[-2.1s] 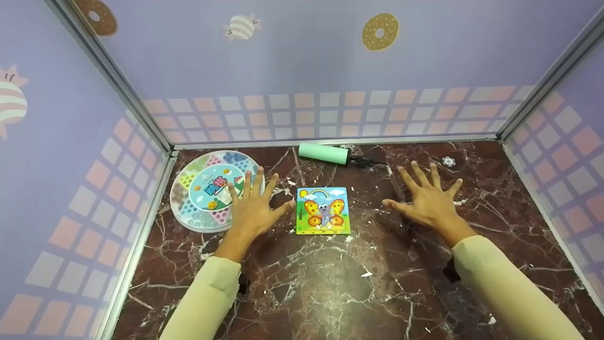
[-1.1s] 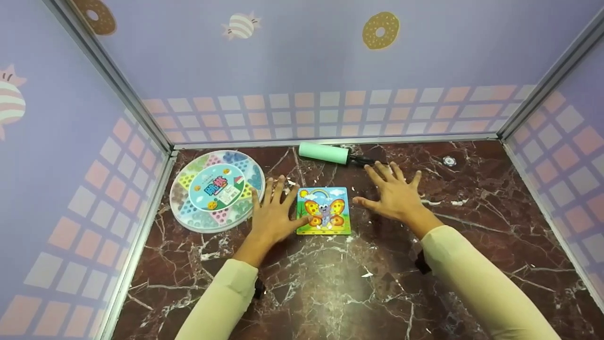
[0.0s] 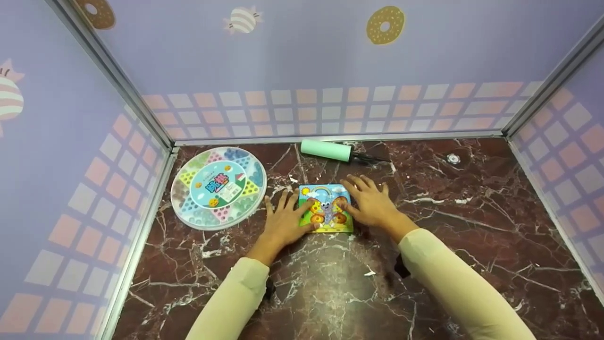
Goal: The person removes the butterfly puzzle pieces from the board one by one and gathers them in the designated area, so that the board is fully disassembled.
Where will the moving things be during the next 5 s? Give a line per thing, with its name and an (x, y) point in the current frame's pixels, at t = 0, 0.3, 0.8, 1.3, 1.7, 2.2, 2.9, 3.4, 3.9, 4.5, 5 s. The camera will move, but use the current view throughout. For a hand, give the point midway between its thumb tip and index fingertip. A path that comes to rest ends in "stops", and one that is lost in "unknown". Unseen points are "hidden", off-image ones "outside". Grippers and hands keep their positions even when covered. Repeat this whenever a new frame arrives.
right hand: (337, 187) (327, 196) (316, 200) (310, 196) (307, 200) (307, 194) (307, 192) (305, 191) (304, 192) stops

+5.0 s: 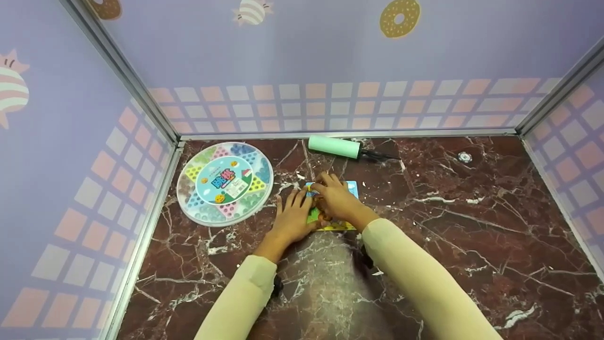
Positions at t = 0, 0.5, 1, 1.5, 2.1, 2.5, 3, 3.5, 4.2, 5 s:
yellow and purple butterfly puzzle piece: hidden hidden hidden (334, 197) (350, 189) (365, 186) (378, 188) stops
right hand: (308, 190) (309, 192) (312, 193) (324, 191) (343, 187) (359, 187) (372, 189) (375, 191) (373, 191) (370, 188)

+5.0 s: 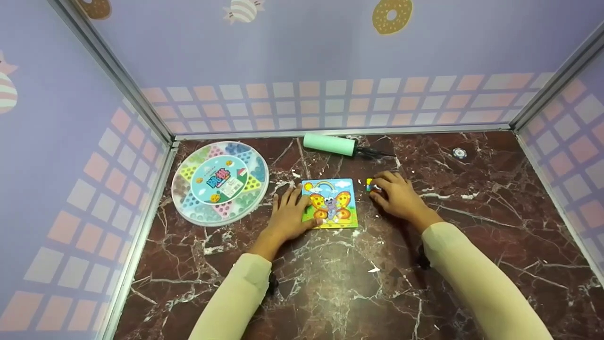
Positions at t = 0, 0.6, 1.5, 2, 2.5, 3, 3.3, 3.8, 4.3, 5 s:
right hand: (366, 185) (339, 188) (321, 189) (319, 188) (318, 186) stops

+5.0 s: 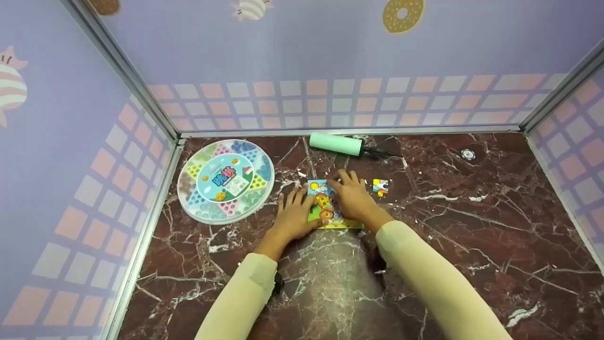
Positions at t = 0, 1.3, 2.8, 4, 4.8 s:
blue rainbow puzzle piece: (332, 187) (350, 184) (392, 183) (399, 186) (399, 186)
right hand: (325, 183) (340, 182) (384, 179) (394, 184) (394, 184)

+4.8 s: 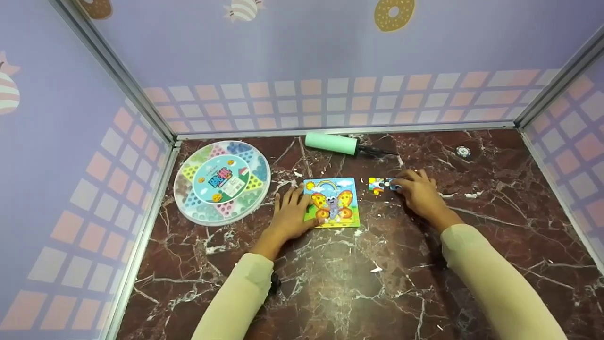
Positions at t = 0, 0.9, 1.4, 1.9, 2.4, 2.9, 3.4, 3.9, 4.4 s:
right hand: (390, 182) (390, 182) (377, 180) (357, 183) (349, 186) (348, 184) (348, 184) (345, 184) (340, 183)

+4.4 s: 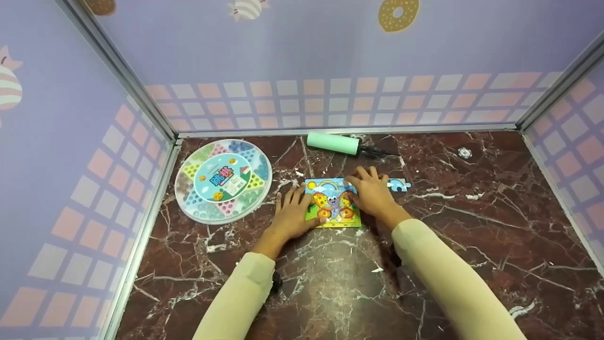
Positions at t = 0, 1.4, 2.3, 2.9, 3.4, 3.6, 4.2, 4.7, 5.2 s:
blue and white cloud puzzle piece: (347, 185) (347, 185) (343, 186) (344, 186) (343, 187) (344, 186) (355, 185) (368, 183) (382, 180)
right hand: (341, 183) (340, 183) (337, 184) (337, 185) (337, 185) (336, 185) (351, 192) (365, 188) (381, 188)

